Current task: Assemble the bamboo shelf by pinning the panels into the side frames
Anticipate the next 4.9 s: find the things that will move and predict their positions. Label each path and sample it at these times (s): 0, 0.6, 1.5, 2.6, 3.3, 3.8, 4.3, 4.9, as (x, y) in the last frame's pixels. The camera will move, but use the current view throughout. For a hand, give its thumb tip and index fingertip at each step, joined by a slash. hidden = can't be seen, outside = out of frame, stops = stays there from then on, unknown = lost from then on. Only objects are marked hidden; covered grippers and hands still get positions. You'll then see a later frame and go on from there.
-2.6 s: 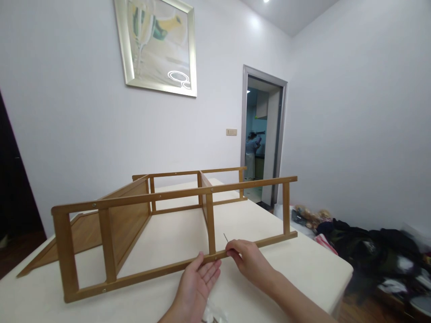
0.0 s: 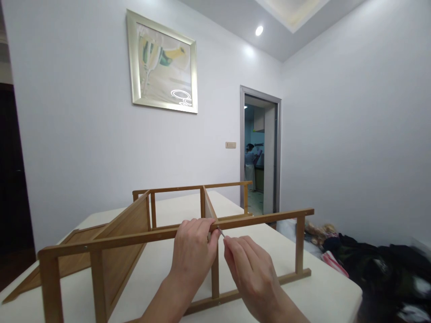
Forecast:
right hand: (228, 249)/(221, 242) (222, 236)/(223, 248) (223, 246)/(218, 251) (223, 240)/(218, 249) (227, 249)/(220, 238) (224, 250)/(215, 234) (226, 248)/(214, 243) (223, 245)/(214, 244)

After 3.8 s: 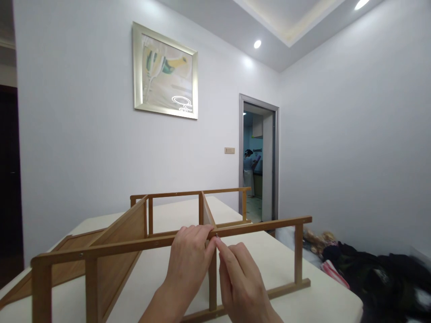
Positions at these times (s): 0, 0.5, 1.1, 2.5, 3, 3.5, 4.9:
bamboo shelf frame assembly: (206, 234) (207, 235) (206, 235) (214, 232) (214, 230) (216, 230) (209, 215)
metal hex key: (217, 237) (218, 241) (217, 240) hidden hidden outside outside
left hand: (212, 235)/(215, 230) (211, 235)/(215, 232) (211, 236)/(214, 233) (222, 224)/(220, 220) (216, 221)/(214, 217) (211, 230)/(209, 223) (231, 263)/(230, 261)
right hand: (223, 259)/(214, 241) (225, 256)/(213, 251) (221, 253)/(212, 252) unknown

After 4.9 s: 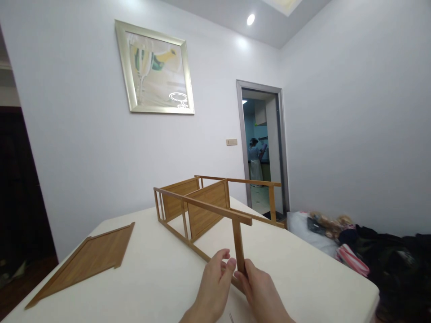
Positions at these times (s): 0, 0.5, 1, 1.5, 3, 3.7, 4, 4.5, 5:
bamboo shelf frame assembly: (207, 209) (201, 208) (198, 208) (196, 210) (198, 209) (194, 210) (189, 214) (197, 216) (206, 217)
left hand: (232, 255)/(232, 253) (220, 256)/(223, 265) (206, 264)/(207, 271) (188, 291)/(190, 286) (231, 271)/(227, 268) (217, 276)/(217, 288) (202, 297)/(198, 309) outside (176, 321)/(182, 321)
right hand: (239, 269)/(238, 275) (225, 272)/(224, 274) (264, 229)/(264, 221) (266, 240)/(264, 241) (244, 263)/(239, 269) (246, 267)/(240, 267) (246, 269)/(237, 264) (246, 243)/(235, 228) (246, 237)/(236, 236)

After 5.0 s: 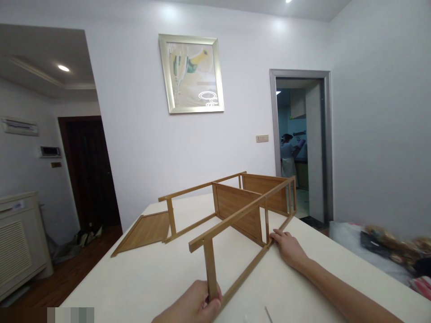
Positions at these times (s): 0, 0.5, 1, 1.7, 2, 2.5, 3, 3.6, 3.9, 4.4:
bamboo shelf frame assembly: (238, 213) (240, 213) (242, 219) (239, 221) (236, 224) (235, 228) stops
metal hex key: (268, 315) (268, 315) (268, 315) (268, 315) (268, 315) (268, 315) (268, 315) (266, 315) (271, 304) hidden
left hand: (215, 299)/(220, 301) (201, 288)/(203, 290) (177, 264)/(172, 255) (208, 283)/(209, 278) (206, 288)/(209, 291) (207, 295)/(211, 298) (222, 297)/(225, 286) (234, 291)/(239, 296) (235, 292)/(240, 292) (233, 290)/(238, 296)
right hand: (280, 239)/(269, 237) (275, 243)/(270, 245) (272, 262)/(269, 268) (271, 266)/(272, 277) (271, 276)/(271, 286) (280, 295)/(265, 283) outside outside (280, 319)/outside (292, 307)/(283, 305)

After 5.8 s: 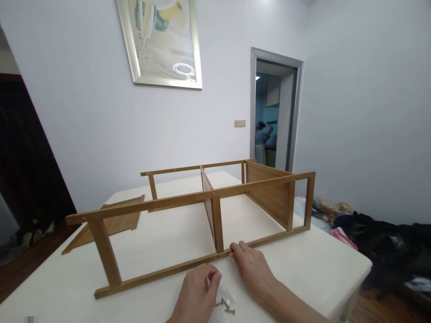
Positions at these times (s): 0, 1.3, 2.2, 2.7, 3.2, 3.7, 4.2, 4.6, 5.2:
left hand: (216, 270)/(219, 279) (209, 258)/(210, 258) (212, 262)/(215, 261) stops
right hand: (234, 250)/(232, 253) (236, 253)/(231, 245) (239, 272)/(231, 268) (231, 286)/(219, 283) (236, 280)/(224, 279) (237, 276)/(225, 275) (237, 278)/(224, 273) (234, 276)/(226, 275) (233, 280)/(221, 276)

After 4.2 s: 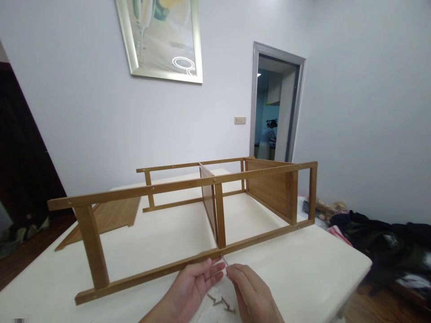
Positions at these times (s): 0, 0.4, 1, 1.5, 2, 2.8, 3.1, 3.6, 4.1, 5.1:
right hand: (238, 277)/(225, 272) (235, 275)/(226, 274) (234, 279)/(221, 275) (230, 276)/(221, 277) (227, 279)/(218, 278) (230, 277)/(232, 269) (234, 277)/(227, 276) (236, 274)/(229, 279) (230, 275)/(226, 275) (235, 280)/(224, 272)

